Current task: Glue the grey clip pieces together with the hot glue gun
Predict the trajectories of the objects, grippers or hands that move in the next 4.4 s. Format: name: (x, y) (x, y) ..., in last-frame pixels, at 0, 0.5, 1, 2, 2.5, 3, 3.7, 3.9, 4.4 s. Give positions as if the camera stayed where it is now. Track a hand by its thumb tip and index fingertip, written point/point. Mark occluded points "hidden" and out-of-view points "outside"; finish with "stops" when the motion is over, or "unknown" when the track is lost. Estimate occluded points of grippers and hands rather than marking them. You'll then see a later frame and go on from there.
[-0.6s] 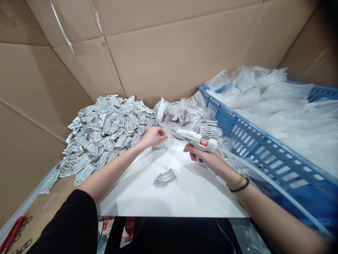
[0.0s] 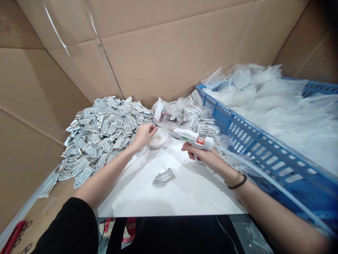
white hot glue gun: (194, 139) (193, 139) (192, 139) (192, 140) (193, 140) (187, 151) stops
grey pointed clip piece: (164, 178) (164, 178) (164, 178) (164, 160) (157, 151) stops
left hand: (157, 129)/(155, 133) (153, 131)/(150, 132) (154, 134)/(154, 133) (170, 164)/(165, 163) (162, 147)/(164, 147) (160, 152)/(157, 150) stops
right hand: (183, 147)/(186, 153) (183, 147)/(186, 153) (182, 147)/(186, 153) (182, 148)/(185, 154) (181, 148)/(186, 154) (177, 157)/(189, 163) stops

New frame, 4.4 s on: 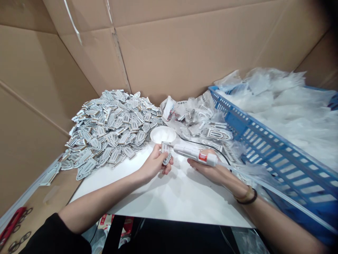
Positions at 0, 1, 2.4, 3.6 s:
white hot glue gun: (196, 154) (205, 147) (198, 154) (203, 150)
right hand: (187, 160)/(199, 167) (191, 153)/(196, 159) (188, 160)/(199, 168) (190, 155)/(192, 160)

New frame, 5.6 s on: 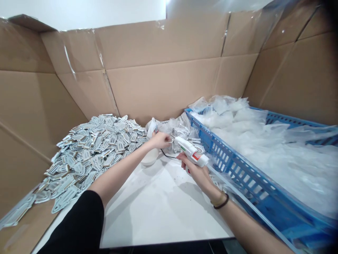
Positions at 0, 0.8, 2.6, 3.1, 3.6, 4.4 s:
white hot glue gun: (191, 151) (180, 155) stops
grey pointed clip piece: hidden hidden (153, 171) (152, 189) stops
small clear plastic bag: (172, 143) (162, 168) (154, 169) (160, 159) hidden hidden
left hand: (170, 143)/(169, 142) (159, 174)/(154, 176) (150, 162)/(151, 165) (154, 148)/(157, 151) (251, 116)/(261, 113) (155, 178)/(155, 181)
right hand: (179, 155)/(181, 161) (170, 159)/(169, 162) (172, 158)/(172, 163) (172, 160)/(173, 166) unknown

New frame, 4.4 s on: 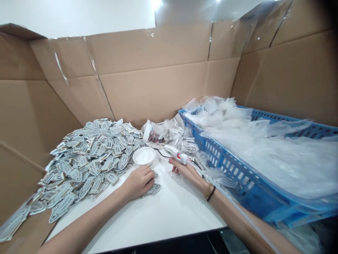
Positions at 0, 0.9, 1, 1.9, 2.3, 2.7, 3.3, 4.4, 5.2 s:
grey pointed clip piece: (150, 177) (150, 177) (150, 177) (150, 177) (150, 177) (150, 177) (150, 177) (150, 171) (141, 167)
left hand: (153, 179)/(153, 181) (143, 155)/(141, 156) (142, 153)/(140, 155) (154, 176)/(156, 178) (151, 170)/(154, 172) (150, 173)/(149, 177) (151, 174)/(151, 177) (153, 172)/(151, 173) (147, 160)/(146, 167)

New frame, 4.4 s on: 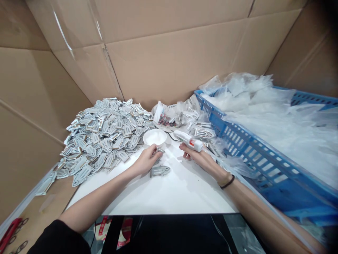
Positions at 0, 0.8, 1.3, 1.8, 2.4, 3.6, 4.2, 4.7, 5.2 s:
white hot glue gun: (189, 141) (192, 143) (189, 148) (187, 153) (186, 153) (186, 153) (186, 153) (186, 151) (194, 144)
grey pointed clip piece: (160, 152) (147, 148) (147, 149) (147, 148) (148, 149) (148, 149) (148, 149) (147, 146) (149, 144)
left hand: (163, 154)/(160, 155) (158, 141)/(157, 148) (162, 148)/(159, 150) (163, 147)/(161, 150) (163, 147)/(161, 150) (163, 148)/(161, 150) (162, 147)/(161, 149) (162, 146)/(160, 150) (162, 147)/(158, 152)

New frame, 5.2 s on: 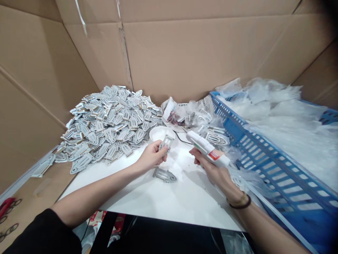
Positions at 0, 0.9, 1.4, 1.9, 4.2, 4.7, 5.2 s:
white hot glue gun: (208, 149) (194, 157) (196, 156) (196, 157) (204, 152) (203, 150) (205, 148)
grey pointed clip piece: (166, 144) (165, 147) (161, 147) (163, 146) (141, 121) hidden hidden
left hand: (172, 147)/(166, 151) (167, 145)/(164, 145) (164, 144)/(165, 146) (166, 143)/(166, 147) (138, 110)/(134, 109) (125, 109)/(126, 106) (163, 139)/(165, 137)
right hand: (192, 150)/(195, 159) (185, 158)/(195, 168) (184, 157)/(191, 166) (184, 158)/(193, 168) (188, 155)/(189, 161) (189, 152)/(190, 158) (191, 150)/(194, 159)

